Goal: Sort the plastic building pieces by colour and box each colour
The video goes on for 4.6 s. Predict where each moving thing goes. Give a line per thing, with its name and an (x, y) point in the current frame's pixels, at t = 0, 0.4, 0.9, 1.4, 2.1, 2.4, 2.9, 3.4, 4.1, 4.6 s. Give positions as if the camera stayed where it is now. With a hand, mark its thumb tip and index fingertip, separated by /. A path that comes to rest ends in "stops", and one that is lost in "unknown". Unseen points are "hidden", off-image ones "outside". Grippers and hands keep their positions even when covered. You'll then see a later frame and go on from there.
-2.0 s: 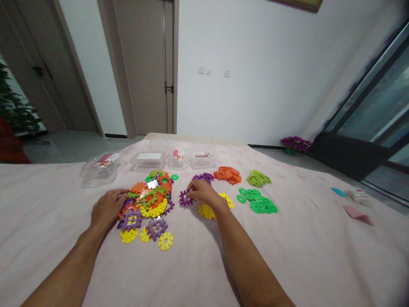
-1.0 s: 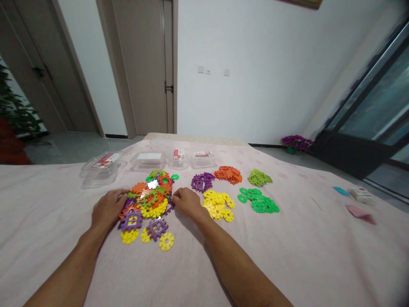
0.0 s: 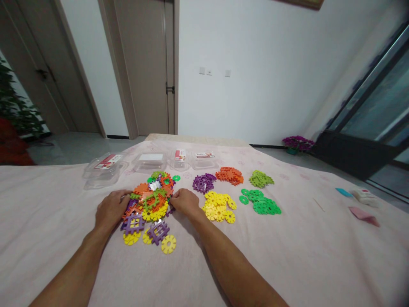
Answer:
purple square piece: (170, 199) (171, 185) (199, 178) hidden hidden hidden hidden hidden hidden hidden
purple open-frame piece: (170, 208) (170, 208) (170, 208) (168, 206) (192, 190) (205, 179) hidden hidden hidden hidden
orange toothed piece: hidden hidden hidden hidden (175, 189) (175, 189) (175, 189) (173, 186) (179, 180) (232, 173)
yellow flower disc: (169, 244) (169, 244) (169, 244) (169, 244) (169, 244) (170, 246) (172, 225) (174, 209) stops
purple window piece: (158, 231) (158, 231) (158, 231) (158, 231) (158, 231) (163, 241) (162, 226) (161, 217) stops
left hand: (129, 195)/(132, 194) (128, 195)/(132, 194) (129, 195)/(132, 194) (128, 195)/(132, 194) (147, 199)/(144, 186) (167, 257)/(175, 215) (181, 200)/(181, 191) (130, 188)/(134, 186) (136, 192)/(138, 187) (136, 192)/(137, 187)
right hand: (175, 202)/(174, 204) (177, 188)/(174, 187) (203, 176)/(202, 173) (167, 210)/(171, 204) (198, 188)/(193, 183) (210, 178)/(209, 175) (187, 190)/(184, 184) (174, 195)/(173, 186) (186, 180)/(184, 177) (232, 174)/(233, 170)

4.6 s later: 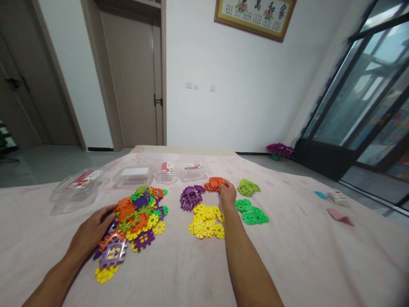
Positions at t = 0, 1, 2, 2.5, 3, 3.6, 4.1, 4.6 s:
orange toothed piece: (141, 222) (141, 219) (180, 199) (206, 186) hidden hidden hidden hidden
lime green ring piece: hidden hidden (165, 207) (165, 207) (165, 207) (177, 194) (231, 184) (247, 186)
right hand: (219, 184)/(220, 179) (136, 229)/(141, 211) (182, 198)/(176, 196) (208, 187)/(207, 183) (186, 192)/(183, 187) (183, 193)/(181, 194) (232, 184)/(231, 181) (220, 185)/(218, 179)

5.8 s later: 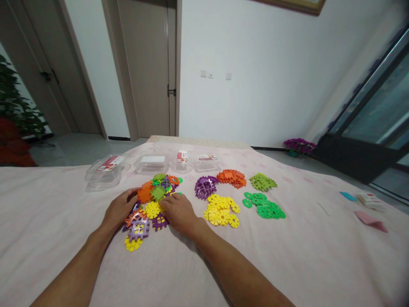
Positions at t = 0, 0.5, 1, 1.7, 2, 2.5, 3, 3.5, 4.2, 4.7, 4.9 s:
yellow flower disc: hidden (169, 201) (216, 200) hidden hidden hidden hidden hidden hidden hidden hidden
yellow flower discs: (152, 209) (152, 209) (152, 209) (152, 209) (152, 208) (160, 201) (182, 201) (215, 206) hidden hidden hidden
yellow flower disc: (177, 212) (177, 212) (177, 212) (177, 212) (177, 212) (177, 212) (177, 212) (177, 212) (176, 209) (203, 195) (214, 199)
right hand: (162, 211)/(160, 207) (173, 199)/(167, 191) (217, 193)/(217, 197) (159, 216)/(152, 209) (154, 218)/(151, 216) (166, 206)/(160, 197) (185, 195)/(180, 192) (224, 193)/(222, 196) (171, 218)/(178, 205) (203, 192)/(200, 195) (219, 193)/(217, 196)

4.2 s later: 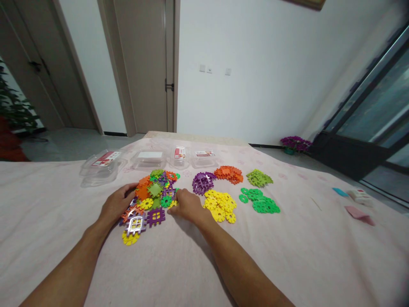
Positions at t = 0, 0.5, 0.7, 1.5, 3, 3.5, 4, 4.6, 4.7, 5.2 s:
yellow flower disc: (173, 205) (201, 191) (211, 195) hidden hidden hidden hidden hidden hidden hidden
green flower disc: hidden (177, 194) (177, 194) (177, 192) (177, 193) (177, 191) (177, 189) (237, 182) (246, 186) (246, 191)
right hand: (169, 213)/(175, 200) (201, 188)/(197, 190) (217, 189)/(214, 192) (179, 192)/(181, 191) (183, 191)/(177, 185) (177, 197)/(175, 188) (180, 192)/(175, 188) (243, 186)/(238, 182) (251, 186)/(245, 181) (187, 191)/(181, 191)

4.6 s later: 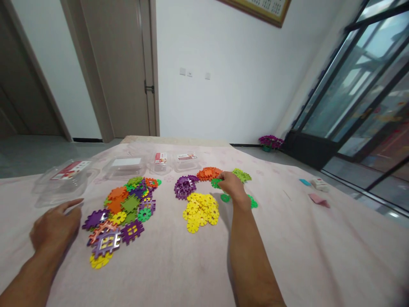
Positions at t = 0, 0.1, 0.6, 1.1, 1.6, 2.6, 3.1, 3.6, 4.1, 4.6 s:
green flower disc: (217, 182) (225, 185) (224, 191) hidden hidden hidden hidden hidden hidden hidden
purple window piece: (148, 206) (148, 206) (148, 206) (148, 206) (148, 206) (148, 206) (148, 214) (162, 195) (173, 190) (182, 185)
left hand: (79, 205)/(78, 202) (80, 204)/(78, 202) (84, 205)/(83, 201) (85, 205)/(89, 201) (104, 202)/(107, 201) (110, 201)/(111, 198) stops
right hand: (223, 185)/(218, 182) (230, 185)/(225, 180) (167, 197)/(161, 197) (146, 219)/(143, 210) (137, 218)/(131, 213) (231, 175)/(229, 173) (151, 214)/(155, 204) (164, 195)/(165, 196) (170, 190)/(167, 187) (131, 243)/(138, 222)

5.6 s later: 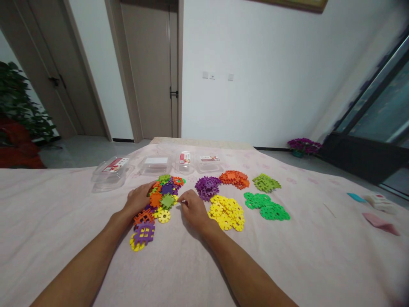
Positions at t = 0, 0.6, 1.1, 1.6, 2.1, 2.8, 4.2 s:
orange toothed piece: (156, 199) (154, 191) (158, 196) (163, 195) (171, 193) hidden hidden
lime green toothed piece: hidden (142, 195) (148, 196) (151, 193) (157, 195) (151, 197) (151, 197)
small orange square piece: hidden hidden hidden hidden hidden (164, 195) (177, 182)
left hand: (153, 196)/(157, 182) (151, 199)/(152, 186) (156, 194)/(154, 187) (158, 196)/(156, 183) (158, 193)/(157, 186) (143, 192)/(144, 188) (145, 192)/(147, 191)
right hand: (186, 204)/(179, 202) (184, 206)/(178, 206) (183, 206)/(177, 206) (176, 201)/(172, 199) (181, 195)/(179, 196) unknown

